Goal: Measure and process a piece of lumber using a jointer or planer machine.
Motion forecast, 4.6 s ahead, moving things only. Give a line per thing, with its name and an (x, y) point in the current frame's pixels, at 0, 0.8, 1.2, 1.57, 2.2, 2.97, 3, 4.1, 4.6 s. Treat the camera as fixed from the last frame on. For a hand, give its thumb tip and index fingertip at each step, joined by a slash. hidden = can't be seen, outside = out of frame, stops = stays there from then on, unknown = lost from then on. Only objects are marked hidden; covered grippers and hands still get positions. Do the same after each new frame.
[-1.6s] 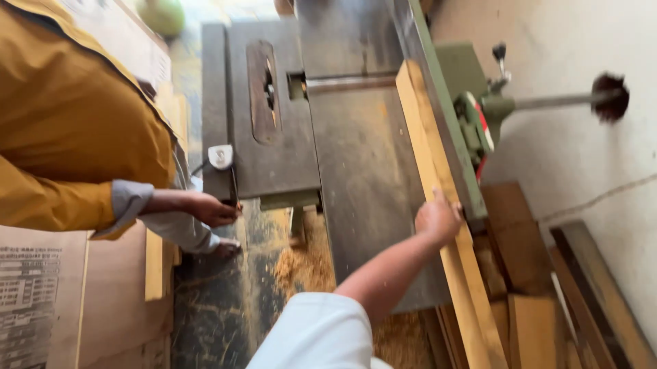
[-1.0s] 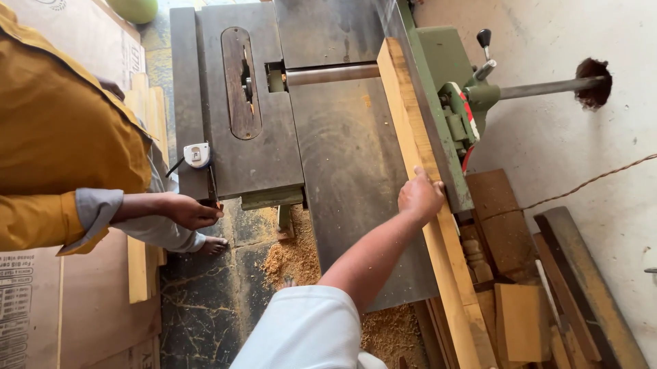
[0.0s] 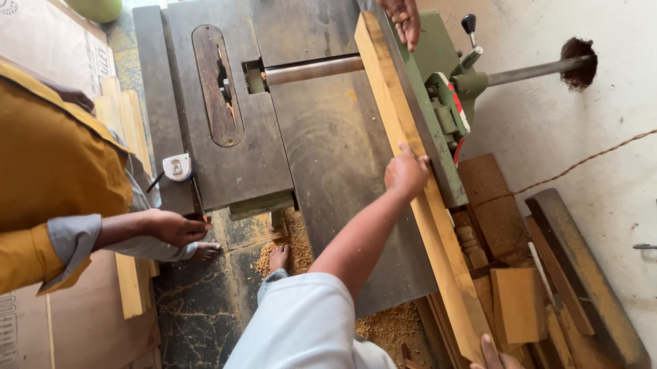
light wooden plank: (423, 190) (387, 91) (372, 46) (361, 22) outside outside outside (256, 83) (271, 101)
left hand: (424, 157)/(401, 144) (398, 81)/(384, 82) (406, 141)/(406, 133) (312, 171)/(312, 158) (300, 165)/(294, 148) (308, 168)/(300, 148) (308, 169)/(299, 148) (218, 156)/(268, 156) (261, 165)/(301, 170)
right hand: (475, 361)/(484, 336) (437, 239)/(434, 203) (427, 169)/(422, 148) (397, 119)/(398, 94) (372, 45)/(376, 23) (332, 7)/outside (333, 15)/(338, 2) (349, 143)/(372, 120) (366, 255)/(385, 243)

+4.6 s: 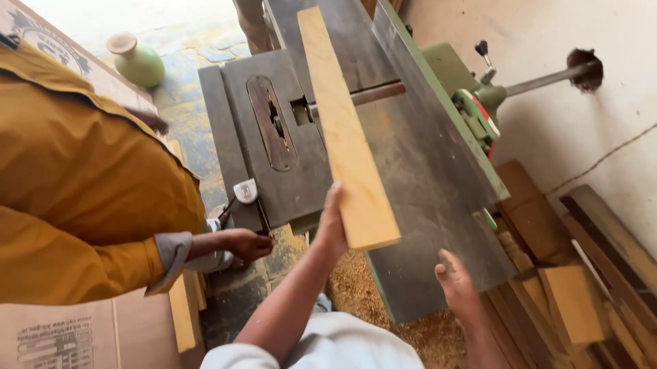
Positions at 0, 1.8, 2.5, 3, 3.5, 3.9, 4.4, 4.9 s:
light wooden plank: (342, 128) (510, 281) (480, 213) (466, 177) (455, 152) (439, 131) (423, 107) (410, 89)
left hand: (337, 184)/(368, 188) (513, 250)/(486, 236) (476, 176)/(458, 173) (465, 144)/(449, 143) (451, 120)/(437, 121) (438, 104)/(426, 105) (432, 92)/(420, 91) (418, 160)/(415, 148)

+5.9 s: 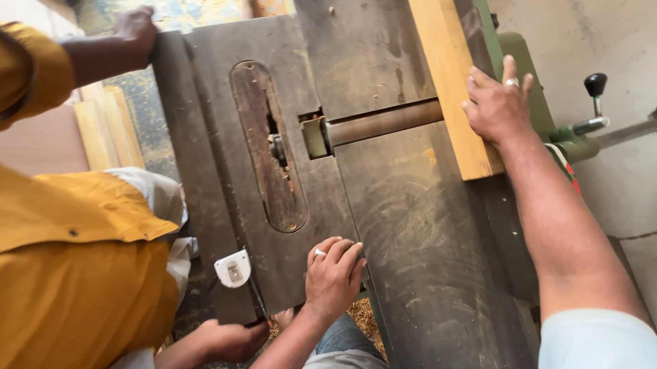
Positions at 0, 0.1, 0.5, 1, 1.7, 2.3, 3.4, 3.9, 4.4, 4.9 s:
light wooden plank: (447, 56) (444, 50) (441, 43) (437, 31) outside (291, 188) (263, 235) (299, 184) (294, 283) (311, 307)
white tape measure: (233, 270) (233, 270) (233, 270) (233, 270) (233, 270) (233, 270) (233, 270) (272, 331) outside outside
left hand: (362, 261)/(360, 245) (362, 259)/(360, 243) (362, 253)/(359, 237) (361, 256)/(359, 239) (368, 270)/(347, 241) (344, 336)/(311, 302) (296, 323)/(285, 310) (254, 275)/(258, 247) outside/(332, 362) outside
right hand: (465, 106)/(467, 82) (461, 96)/(463, 73) (451, 66)/(453, 44) (440, 37)/(443, 16) (352, 0)/outside (362, 316)/(358, 301) (349, 362)/(356, 322) (382, 311)/(385, 291) outside/(347, 367) (365, 333)/(370, 324)

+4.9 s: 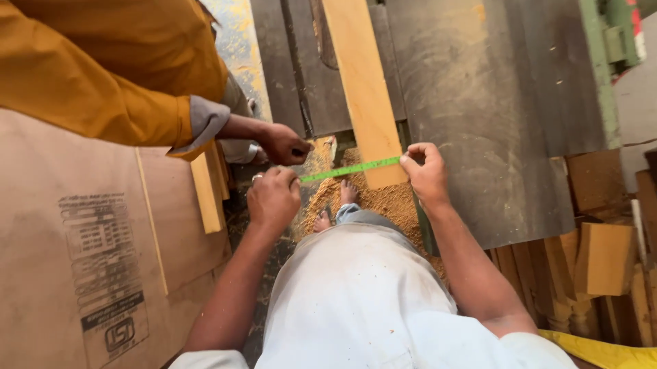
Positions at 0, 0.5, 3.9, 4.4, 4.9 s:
light wooden plank: (359, 72) (359, 72) (623, 271) (569, 213) (572, 204)
white tape measure: (292, 181) (288, 178) (323, 70) stops
left hand: (299, 184)/(296, 178) (298, 177)/(293, 176) (616, 253)/(595, 230) (592, 184)/(569, 179) (577, 170)/(559, 169)

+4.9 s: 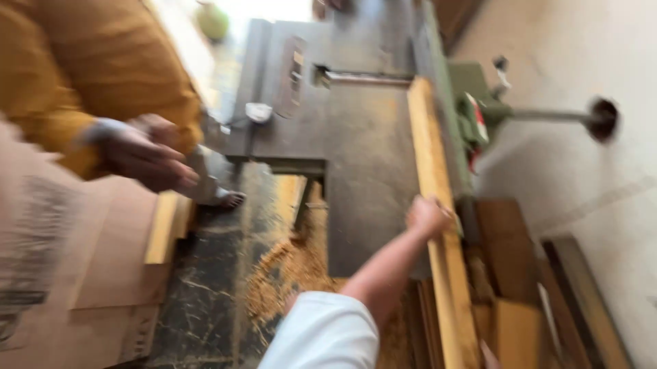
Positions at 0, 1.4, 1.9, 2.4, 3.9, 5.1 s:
light wooden plank: (439, 225) (433, 176) (431, 169) (430, 159) (413, 111) (412, 76)
left hand: (448, 204)/(439, 206) (443, 158)/(432, 157) (439, 150)/(429, 149) (439, 133)/(429, 133) (301, 175)/(301, 166) (304, 163)/(304, 158)
right hand: (464, 367)/(480, 339) (461, 319)/(452, 268) (460, 305)/(451, 256) (455, 279)/(446, 232) (434, 202)/(428, 166) (428, 122)/(423, 91)

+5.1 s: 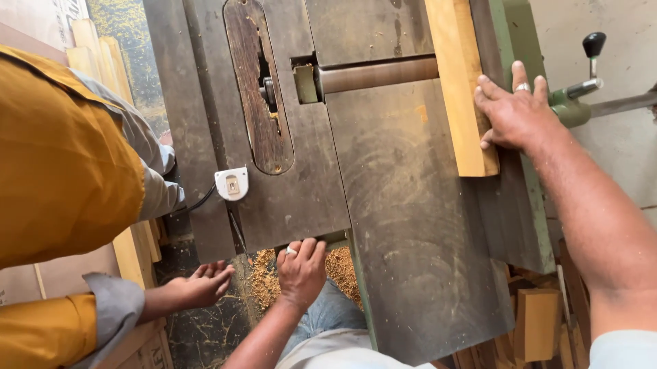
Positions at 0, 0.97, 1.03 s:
light wooden plank: (457, 62) (434, 3) (432, 3)
left hand: (324, 251)/(322, 243) (323, 248)/(324, 229) (323, 248)/(324, 229)
right hand: (486, 148)/(476, 91) (454, 54)/outside (452, 50)/outside

